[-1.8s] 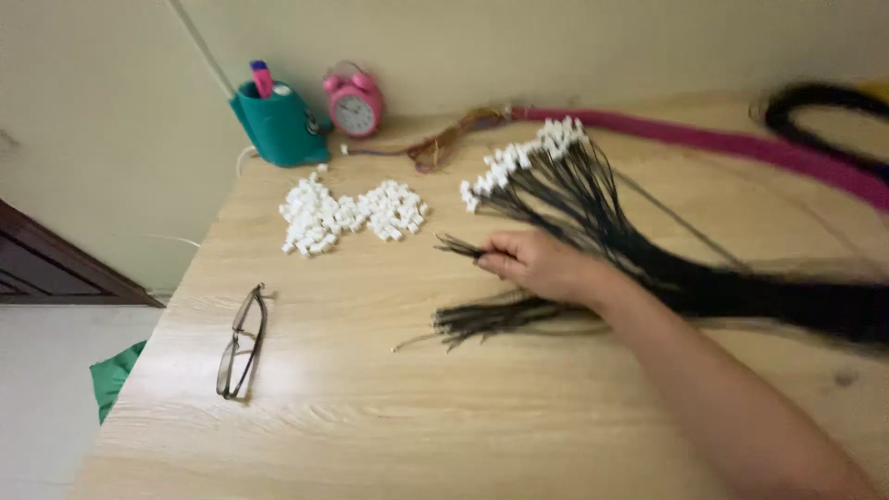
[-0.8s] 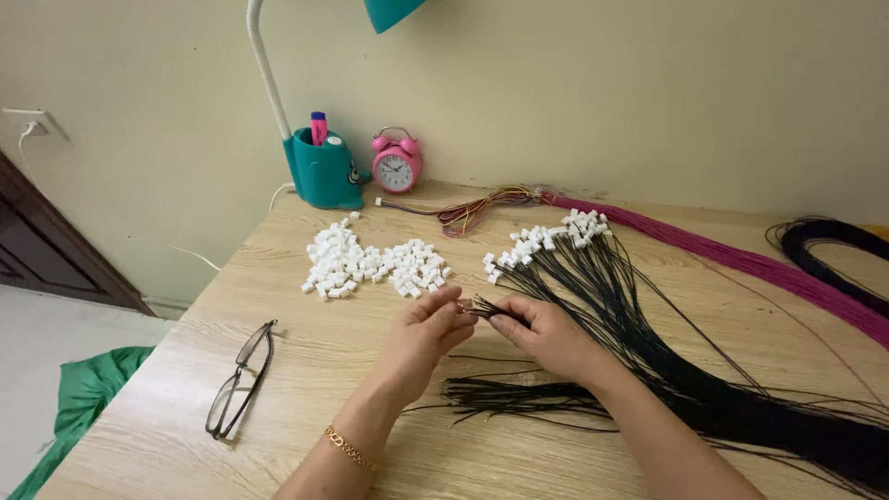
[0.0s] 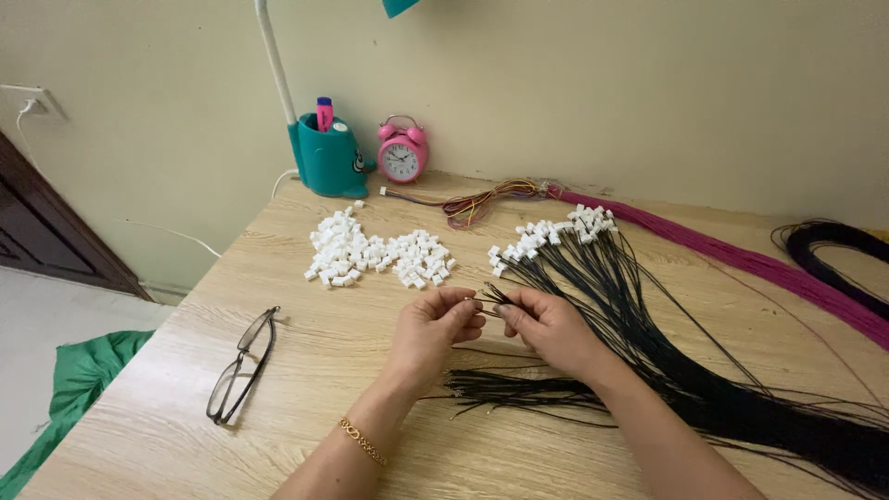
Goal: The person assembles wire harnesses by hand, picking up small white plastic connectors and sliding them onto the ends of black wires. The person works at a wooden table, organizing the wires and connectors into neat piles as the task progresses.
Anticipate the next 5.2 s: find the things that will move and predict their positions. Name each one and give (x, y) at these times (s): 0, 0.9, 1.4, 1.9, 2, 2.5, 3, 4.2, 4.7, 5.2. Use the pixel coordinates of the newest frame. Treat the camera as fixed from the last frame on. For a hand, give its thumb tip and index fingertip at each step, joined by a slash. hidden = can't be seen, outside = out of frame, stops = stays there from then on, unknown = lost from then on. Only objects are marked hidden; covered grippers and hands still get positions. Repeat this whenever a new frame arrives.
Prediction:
small bunch of black wires: (503, 300) (495, 306) (488, 312) (503, 297) (505, 304) (508, 296) stops
left hand: (472, 304)/(472, 294) (478, 306)/(479, 299) (469, 302)/(468, 293) (477, 309)/(470, 293) (478, 311)/(469, 294) (427, 270)/(430, 258) (454, 260)/(453, 262) (476, 312)/(480, 298) stops

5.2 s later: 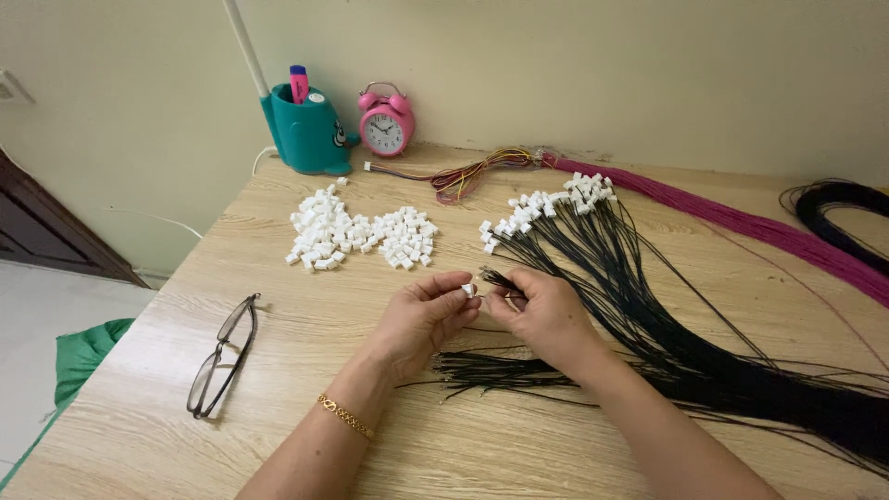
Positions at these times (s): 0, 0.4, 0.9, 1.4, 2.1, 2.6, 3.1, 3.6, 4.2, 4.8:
small bunch of black wires: (500, 281) (494, 284) (519, 255) (510, 266) (504, 273) (506, 275) (511, 274) (520, 272) (517, 275) (513, 278)
left hand: (465, 295)/(469, 282) (472, 294)/(473, 282) (470, 276)/(472, 263) (485, 267)/(484, 264) (417, 269)/(423, 256) (430, 270)/(430, 273) (462, 274)/(468, 260) (469, 275)/(477, 263) (475, 277)/(480, 263) (478, 283)/(480, 264)
right hand: (483, 301)/(491, 301) (481, 301)/(486, 300) (519, 255)/(515, 266) (501, 272)/(500, 266) (494, 282)/(493, 280) (497, 280)/(494, 278) (497, 281)/(492, 278) (500, 275)/(502, 280) (502, 277)/(504, 285) (494, 287)/(495, 284)

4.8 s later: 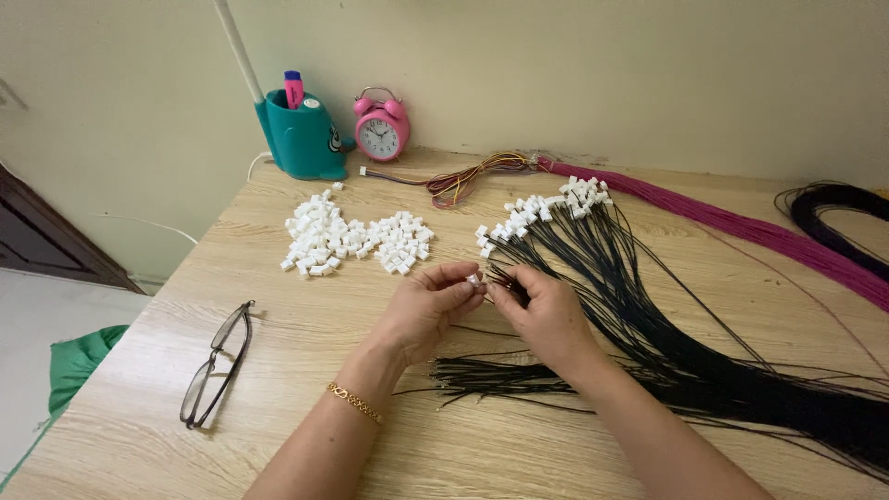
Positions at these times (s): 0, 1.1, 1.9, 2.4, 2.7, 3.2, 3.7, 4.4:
small bunch of black wires: (508, 283) (473, 305) (492, 275) (497, 268) (506, 272) (503, 275) (510, 278) (518, 274)
left hand: (474, 288)/(476, 269) (453, 284)/(455, 266) (419, 260)/(421, 250) (421, 255)/(416, 254) (426, 256)/(422, 254) (426, 267)/(419, 267) (455, 268)/(456, 254) (462, 270)/(468, 269)
right hand: (489, 292)/(490, 289) (477, 315)/(468, 304) (486, 296)/(500, 302) (496, 280)/(486, 274) (488, 282)/(487, 279) stops

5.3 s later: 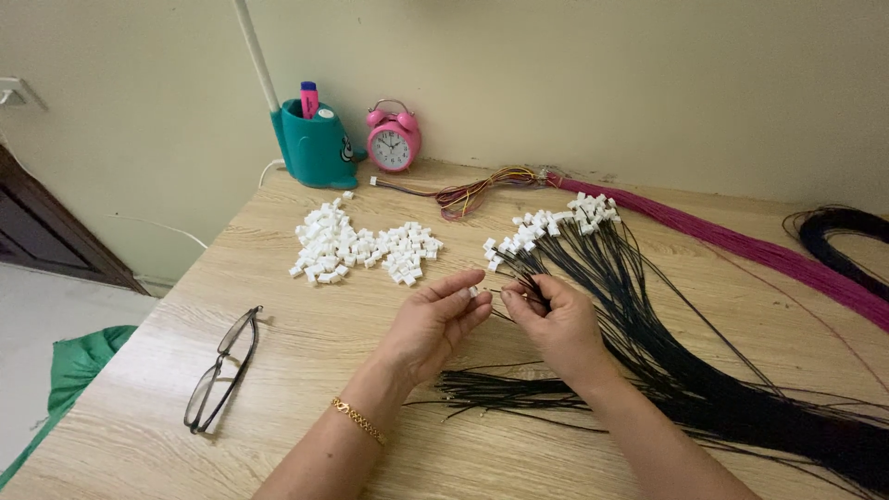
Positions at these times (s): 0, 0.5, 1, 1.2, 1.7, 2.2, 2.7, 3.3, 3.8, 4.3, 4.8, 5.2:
small bunch of black wires: (529, 287) (523, 293) (518, 295) (517, 295) (519, 293) (509, 296) (518, 275) (512, 288) (517, 290) stops
left hand: (468, 293)/(478, 276) (471, 296)/(473, 278) (473, 297)/(478, 283) (474, 298)/(478, 284) (478, 300)/(480, 287) (483, 301)/(485, 289) (472, 299)/(473, 287) (484, 288)/(487, 285) (489, 297)/(491, 292) (488, 298)/(490, 294) (474, 290)/(474, 293) (481, 295)/(481, 301)
right hand: (504, 292)/(506, 291) (497, 301)/(503, 299) (498, 303)/(502, 304) (497, 307)/(501, 307) (496, 307)/(505, 310) (491, 308)/(500, 311) (513, 281)/(506, 288) (503, 288)/(494, 291) (501, 294)/(499, 306) (496, 300)/(498, 297) stops

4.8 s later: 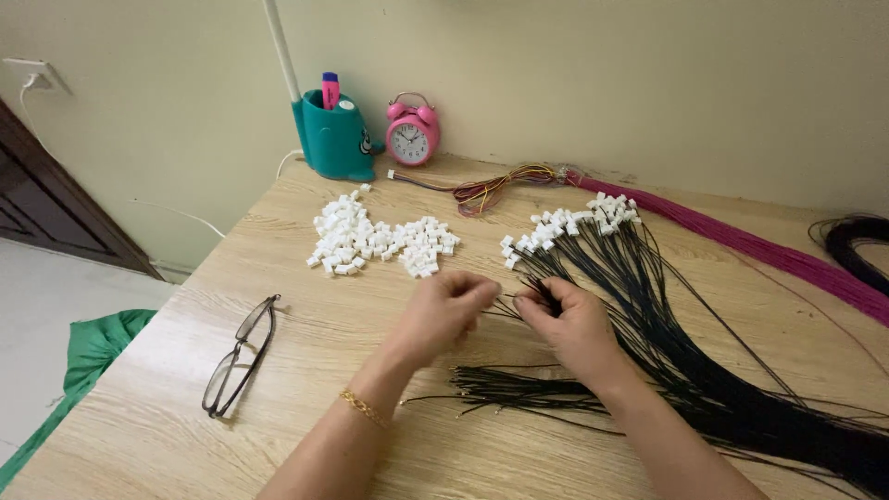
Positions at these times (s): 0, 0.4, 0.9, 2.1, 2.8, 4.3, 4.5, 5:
small white plastic connector: hidden hidden hidden (479, 286) (491, 297) (499, 297) (501, 297) (491, 292)
left hand: (493, 286)/(492, 290) (499, 291)/(499, 298) (420, 259)/(425, 250) (472, 283)/(486, 277) (483, 291)/(494, 287) (496, 297)/(505, 287) (498, 298)/(506, 289) (500, 300)/(499, 280)
right hand: (512, 305)/(518, 301) (514, 304)/(519, 299) (519, 303)/(523, 297) (512, 301)/(517, 295) (511, 311)/(519, 309) (512, 307)/(516, 307) (514, 306)/(516, 306) (523, 290)/(517, 297)

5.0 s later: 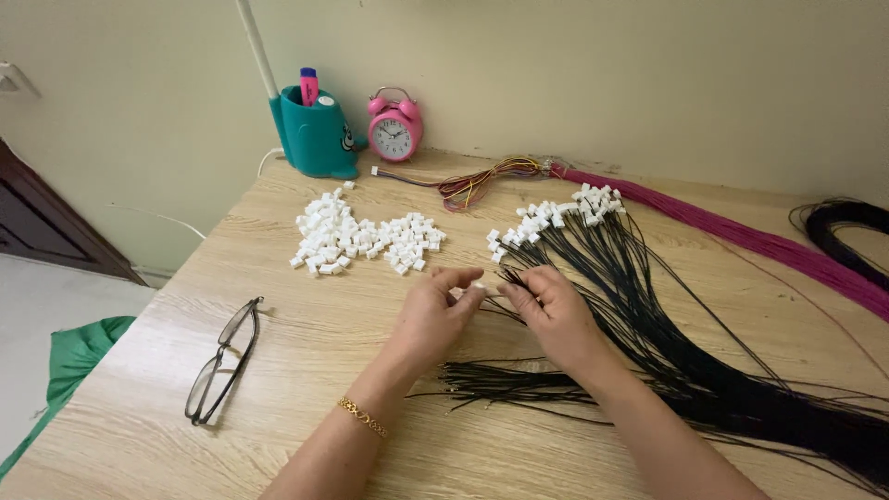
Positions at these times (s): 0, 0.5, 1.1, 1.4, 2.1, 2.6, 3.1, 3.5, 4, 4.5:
small white plastic connector: (478, 286) (471, 293) (463, 303) (464, 303) hidden hidden hidden hidden hidden hidden
left hand: (487, 293)/(486, 274) (489, 288)/(488, 283) (412, 276)/(424, 271) (432, 284)/(431, 290) (470, 277)/(487, 272) (475, 279)/(490, 275) (482, 283)/(494, 281) (475, 284)/(481, 277) (493, 281)/(492, 275) (496, 291)/(494, 295)

